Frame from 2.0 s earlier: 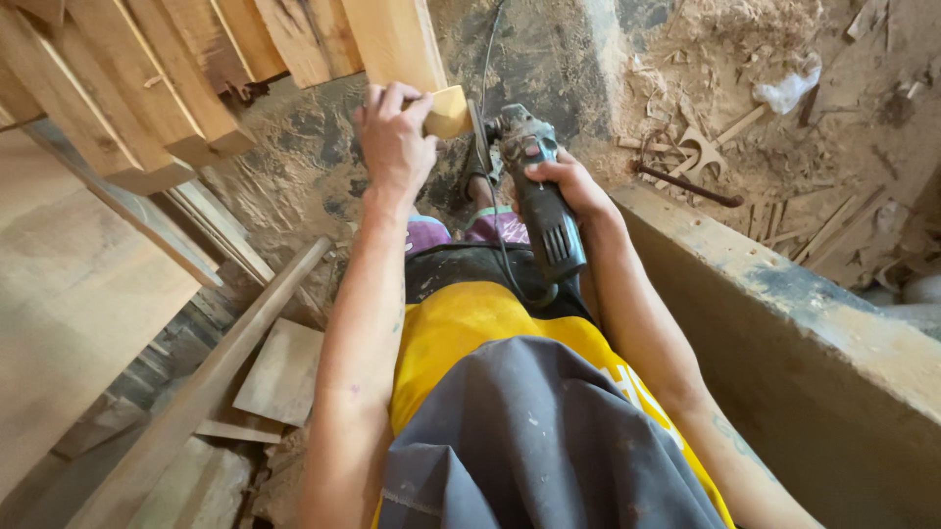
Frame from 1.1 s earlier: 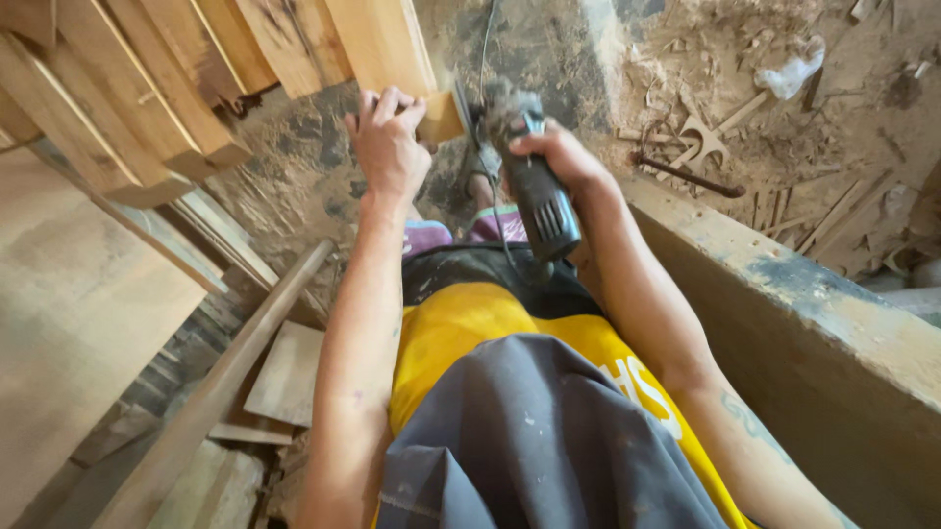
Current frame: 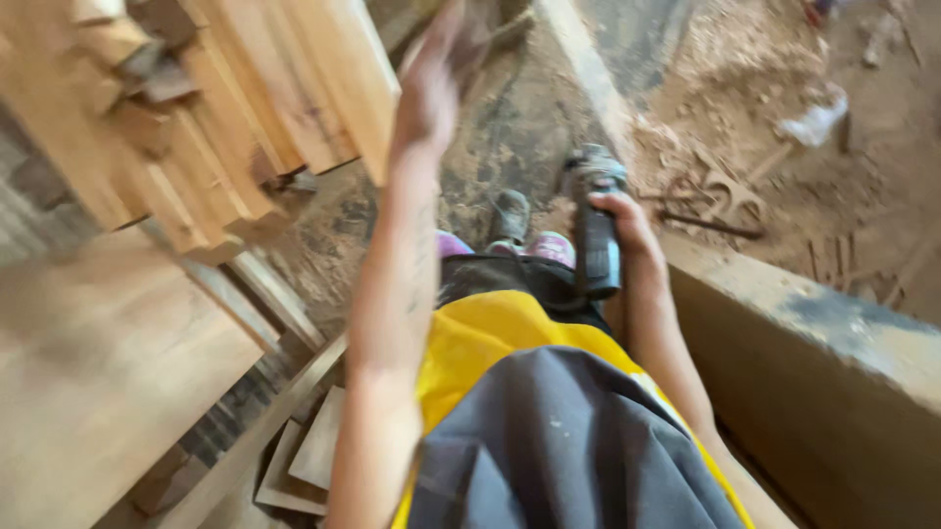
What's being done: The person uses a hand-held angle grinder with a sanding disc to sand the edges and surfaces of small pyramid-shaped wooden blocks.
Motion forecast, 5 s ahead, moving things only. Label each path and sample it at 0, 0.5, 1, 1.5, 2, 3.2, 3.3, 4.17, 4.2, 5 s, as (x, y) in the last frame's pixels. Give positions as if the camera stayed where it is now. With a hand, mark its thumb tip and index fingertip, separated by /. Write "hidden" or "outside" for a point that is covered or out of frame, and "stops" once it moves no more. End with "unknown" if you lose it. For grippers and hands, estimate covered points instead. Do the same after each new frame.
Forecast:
angle grinder with sanding disc: (595, 217) (597, 222) (583, 243) (581, 260) (569, 245) (634, 231) (620, 227) (538, 203) (532, 195) (503, 199)
small wooden pyramid block: hidden hidden outside outside outside (398, 153) (396, 150) (438, 164) (440, 161) (446, 166)
left hand: (453, 48)/(465, 56) (288, 28)/(276, 28) outside outside outside (429, 167)/(388, 135) (426, 167)/(380, 130) (440, 193)/(419, 148) (441, 194)/(421, 151) (449, 195)/(433, 152)
right hand: (597, 198)/(579, 207) (607, 211)/(584, 206) (590, 233)/(586, 214) (589, 249)/(595, 221) (582, 225)/(588, 204) (696, 221)/(620, 190) (700, 205)/(628, 185) (520, 238)/(549, 179) (516, 234)/(549, 170) (495, 224)/(525, 152)

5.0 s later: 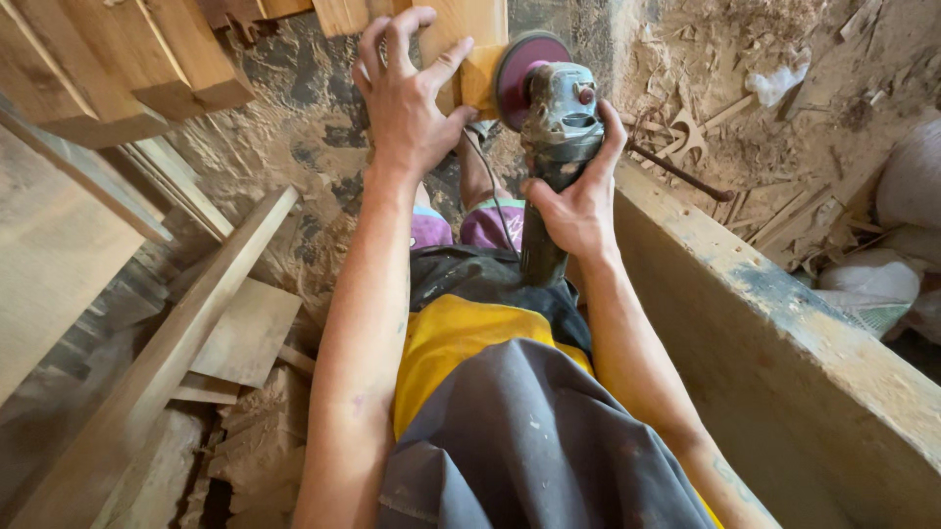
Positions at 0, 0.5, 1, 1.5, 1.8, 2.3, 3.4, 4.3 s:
angle grinder with sanding disc: (556, 154) (548, 155) (554, 145) (594, 156) (571, 159) (563, 155) (575, 161) (545, 155)
small wooden pyramid block: (482, 78) (481, 78) (483, 77) (462, 77) (466, 84) (473, 86) (469, 89) (466, 94)
left hand: (471, 117)/(469, 50) (471, 112)/(471, 46) (471, 115)/(469, 47) (487, 118)/(427, 69) (455, 119)/(438, 54) (457, 118)/(442, 72) (466, 118)/(439, 67) (465, 115)/(458, 64)
right hand: (534, 183)/(607, 101) (530, 181)/(603, 103) (535, 165)/(612, 90) (567, 170)/(649, 105) (548, 180)/(621, 97) (543, 178)/(608, 94) (553, 182)/(626, 104) (536, 178)/(597, 98)

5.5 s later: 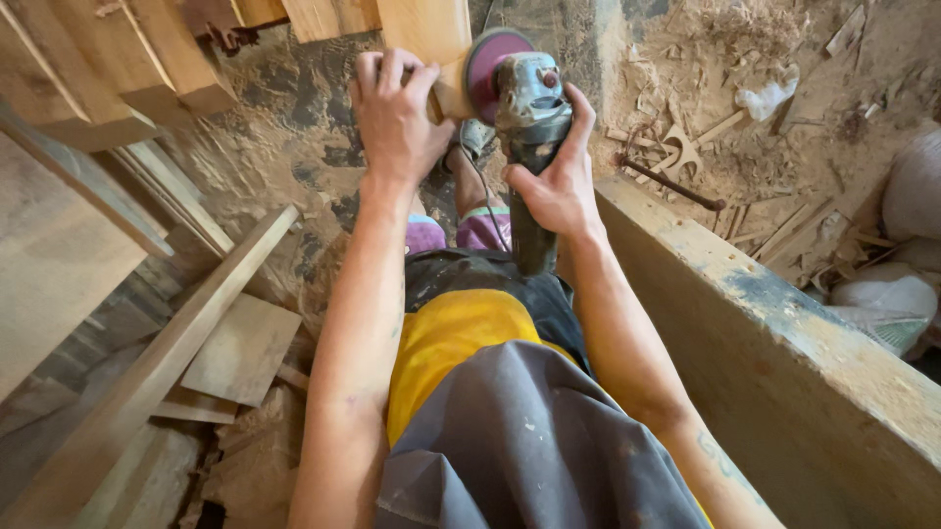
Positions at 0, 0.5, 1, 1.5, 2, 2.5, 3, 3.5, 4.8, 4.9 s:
angle grinder with sanding disc: (531, 144) (526, 139) (559, 149) (545, 180) (544, 157) (542, 184) (546, 183) (542, 156) (540, 175) (536, 177)
left hand: (450, 117)/(431, 72) (445, 108)/(439, 66) (449, 117)/(430, 55) (444, 111)/(442, 64) (436, 101)/(442, 70) (446, 109)/(439, 68) (438, 121)/(436, 61) (438, 107)/(443, 75) stops
right hand: (514, 168)/(571, 84) (517, 165)/(576, 84) (550, 161)/(574, 115) (554, 162)/(526, 154) (548, 130)/(519, 138) (545, 159)/(518, 173) (553, 163)/(521, 177) (547, 132)/(518, 141) (547, 156)/(518, 168) (545, 152)/(516, 163)

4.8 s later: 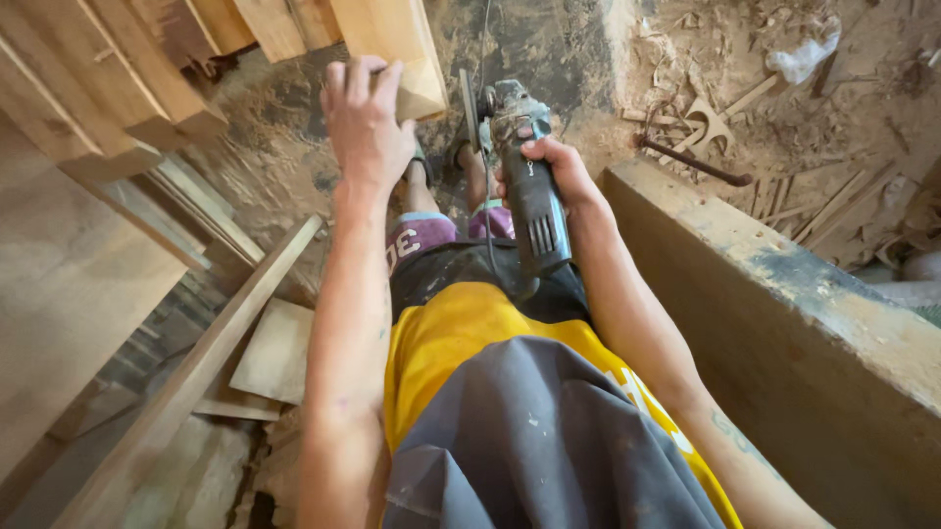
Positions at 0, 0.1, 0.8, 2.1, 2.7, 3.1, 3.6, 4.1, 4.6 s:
angle grinder with sanding disc: (526, 173) (522, 176) (524, 166) (524, 180) (522, 175) (525, 180) (556, 159) (598, 161) (604, 191)
left hand: (412, 124)/(399, 73) (411, 122)/(404, 76) (410, 115)/(417, 81) (414, 124)/(403, 72) (414, 120)/(411, 78) (426, 126)/(407, 76) (419, 110)/(427, 110) unknown
right hand: (529, 154)/(505, 168) (527, 150)/(502, 163) (527, 139)/(502, 154) (527, 154)/(501, 173) (521, 140)/(497, 159) (523, 152)/(503, 171) (566, 134)/(536, 144) (619, 136)/(583, 121) (626, 175)/(592, 159)

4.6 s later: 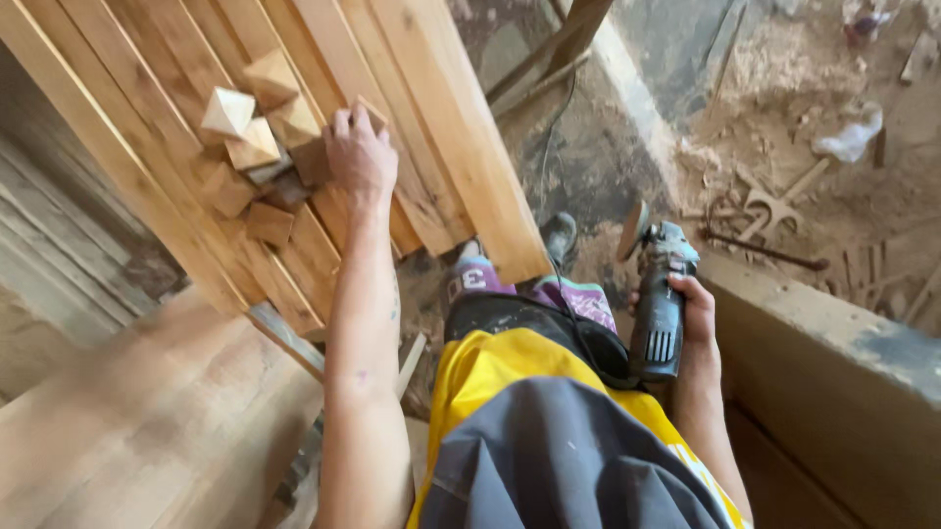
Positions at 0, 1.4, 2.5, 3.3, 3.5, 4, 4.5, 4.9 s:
angle grinder with sanding disc: (660, 298) (602, 295) (563, 289) (548, 282) (574, 279) (595, 285) (564, 288) (574, 287)
small wooden pyramid block: (368, 119) (473, 258) (485, 262) (485, 261) (488, 261) (495, 257) stops
left hand: (385, 137)/(362, 111) (514, 258)/(466, 244) (501, 276)/(479, 244) (495, 277)/(478, 245) (504, 277)/(476, 250) (484, 270)/(484, 232) (501, 277)/(484, 244) (500, 280)/(482, 247)
right hand: (675, 283)/(645, 274) (590, 300)/(621, 269) (551, 301)/(586, 252) (540, 295)/(575, 245) (562, 291)/(602, 249) (582, 296)/(619, 258) (553, 305)/(591, 254) (562, 300)/(595, 254)

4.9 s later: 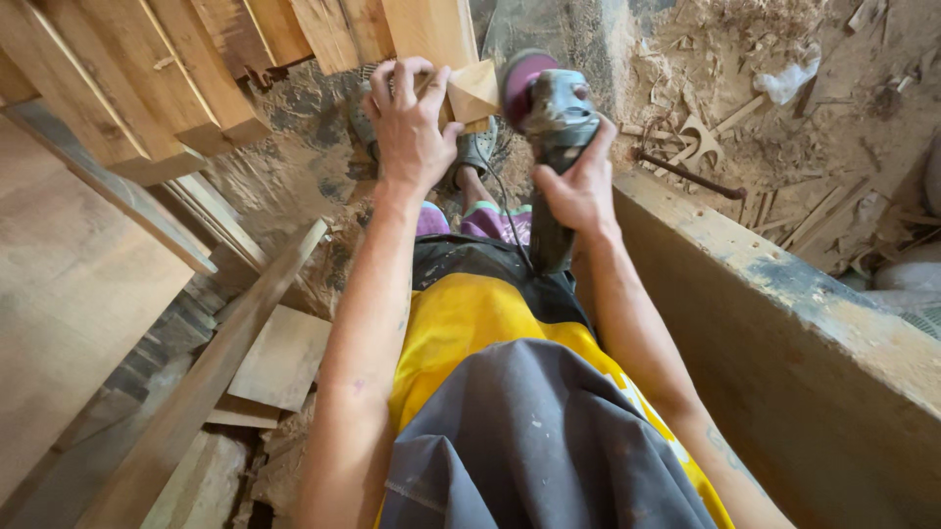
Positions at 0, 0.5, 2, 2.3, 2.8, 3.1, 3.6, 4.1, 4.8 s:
angle grinder with sanding disc: (557, 153) (552, 143) (542, 155) (552, 154) (555, 140) (575, 147) (568, 152) (543, 148) (553, 145)
left hand: (461, 130)/(446, 74) (455, 129)/(443, 75) (462, 119)/(449, 66) (465, 122)/(450, 66) (464, 120)/(446, 70) (485, 144)/(427, 101) (453, 110)/(445, 52) (468, 114)/(447, 56) (465, 116)/(443, 61)
right hand: (540, 168)/(594, 111) (535, 157)/(589, 106) (524, 172)/(582, 109) (536, 168)/(590, 113) (536, 154)/(591, 105) (556, 157)/(609, 115) (548, 164)/(603, 117) (525, 160)/(583, 106) (535, 151)/(592, 100)

